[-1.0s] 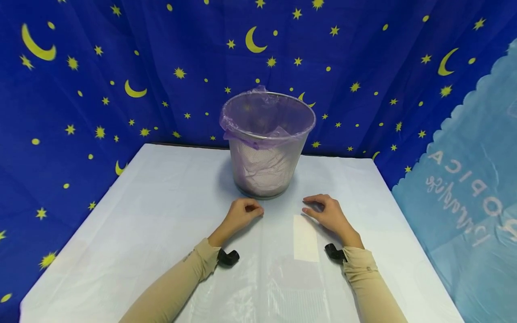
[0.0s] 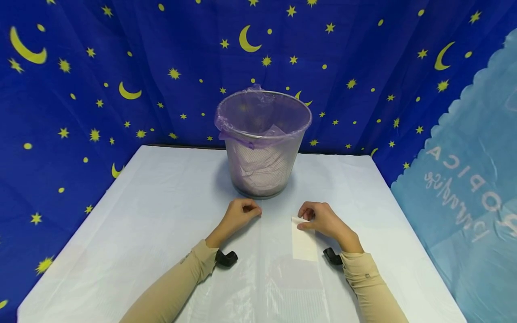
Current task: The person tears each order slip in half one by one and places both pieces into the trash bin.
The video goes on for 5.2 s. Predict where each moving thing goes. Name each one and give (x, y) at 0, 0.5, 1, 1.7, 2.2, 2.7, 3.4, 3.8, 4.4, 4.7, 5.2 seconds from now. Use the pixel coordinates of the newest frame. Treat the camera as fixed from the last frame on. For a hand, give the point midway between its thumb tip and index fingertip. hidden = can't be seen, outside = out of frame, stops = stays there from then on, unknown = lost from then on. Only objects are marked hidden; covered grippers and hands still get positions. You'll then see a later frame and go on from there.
white paper order slip: (304, 239) (298, 225) (288, 223) (279, 227) (268, 224) (271, 230) (270, 229) (270, 234) (268, 228) (269, 222) (270, 206)
left hand: (259, 212) (259, 212) (259, 212) (271, 224) (265, 216) (267, 220) (265, 219) (269, 221) (268, 215) (269, 210) (270, 192)
right hand: (297, 224) (293, 211) (286, 210) (279, 212) (275, 217) (272, 220) (274, 219) (272, 223) (270, 217) (271, 211) (271, 195)

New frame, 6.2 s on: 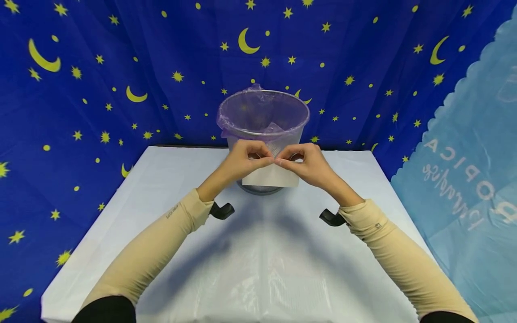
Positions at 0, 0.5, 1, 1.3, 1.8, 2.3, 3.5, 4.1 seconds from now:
white paper order slip: (271, 175) (274, 159) (274, 142) (274, 132) (273, 111) (274, 96) (272, 83) (270, 83)
left hand: (271, 161) (274, 145) (275, 125) (274, 114) (273, 90) (275, 76) (271, 66) (268, 67)
right hand: (274, 162) (277, 145) (278, 125) (278, 116) (276, 92) (277, 76) (273, 64) (272, 66)

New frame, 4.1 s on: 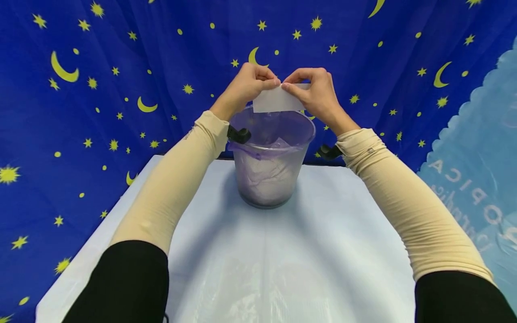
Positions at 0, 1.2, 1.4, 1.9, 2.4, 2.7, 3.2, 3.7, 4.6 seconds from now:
white paper order slip: (279, 99) (293, 91) (296, 94) (304, 99) hidden hidden hidden hidden hidden
white paper slip half: hidden (257, 110) (254, 109) (245, 100) hidden hidden hidden hidden hidden
left hand: (277, 83) (264, 98) (262, 94) (251, 83) (253, 87) (244, 90) (215, 90) (212, 106) (214, 135)
right hand: (282, 83) (288, 68) (290, 74) (302, 80) (303, 79) (312, 83) (337, 93) (337, 114) (335, 149)

